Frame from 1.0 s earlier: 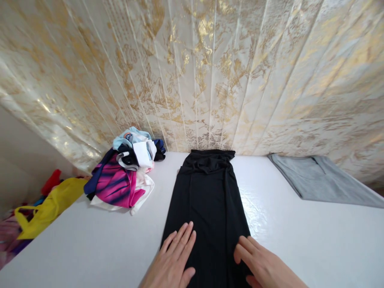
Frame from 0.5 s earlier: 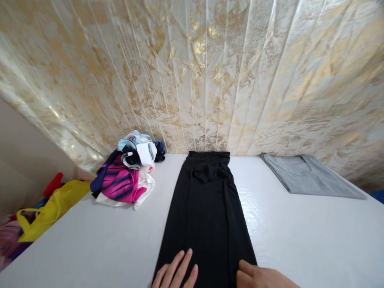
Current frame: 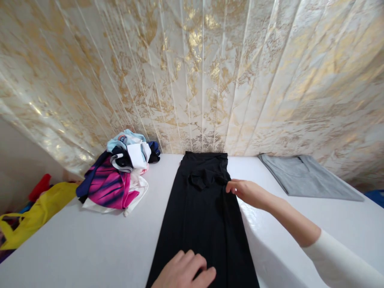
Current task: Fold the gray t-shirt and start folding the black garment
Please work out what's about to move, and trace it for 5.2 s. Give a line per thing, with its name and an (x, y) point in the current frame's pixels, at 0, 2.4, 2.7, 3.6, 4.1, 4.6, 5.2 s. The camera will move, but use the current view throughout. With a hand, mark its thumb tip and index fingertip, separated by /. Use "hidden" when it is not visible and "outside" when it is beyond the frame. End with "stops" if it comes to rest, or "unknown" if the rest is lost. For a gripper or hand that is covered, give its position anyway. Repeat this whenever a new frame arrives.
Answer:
black garment: (203, 216) (204, 206) (207, 208) (207, 211) (212, 209) (211, 210) (209, 205)

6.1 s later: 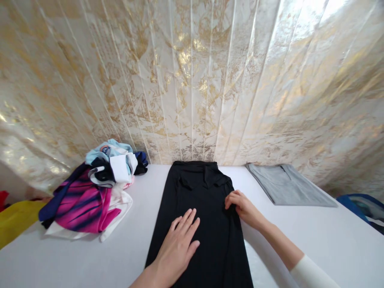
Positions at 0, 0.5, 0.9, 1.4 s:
black garment: (200, 221) (202, 216) (200, 212) (199, 210)
left hand: (197, 236)/(204, 217) (205, 208)/(205, 198) (228, 217)/(225, 200) (229, 216)/(227, 200)
right hand: (241, 208)/(228, 207) (248, 206)/(243, 208) (232, 177)/(232, 181) (229, 178)/(230, 179)

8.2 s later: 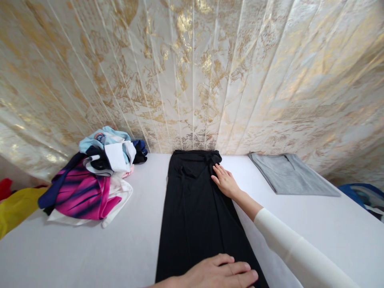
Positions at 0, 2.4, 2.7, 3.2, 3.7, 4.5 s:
black garment: (202, 214) (197, 202) (195, 191) stops
left hand: outside (188, 237)/(193, 238) (195, 172)/(199, 174) (201, 173)/(206, 167) (187, 165)/(188, 160) (183, 164)/(183, 161)
right hand: (212, 176)/(212, 167) (228, 211)/(218, 212) (211, 174)/(213, 173) (212, 150)/(214, 154) (219, 158)/(214, 155) (215, 152)/(211, 153)

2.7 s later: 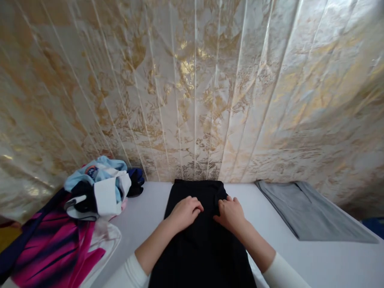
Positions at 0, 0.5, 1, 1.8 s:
left hand: (198, 211)/(204, 214) (206, 211)/(212, 203) (189, 200)/(190, 193) (184, 198)/(185, 193)
right hand: (218, 212)/(219, 211) (218, 183)/(220, 188) (225, 190)/(218, 185) (220, 182)/(215, 182)

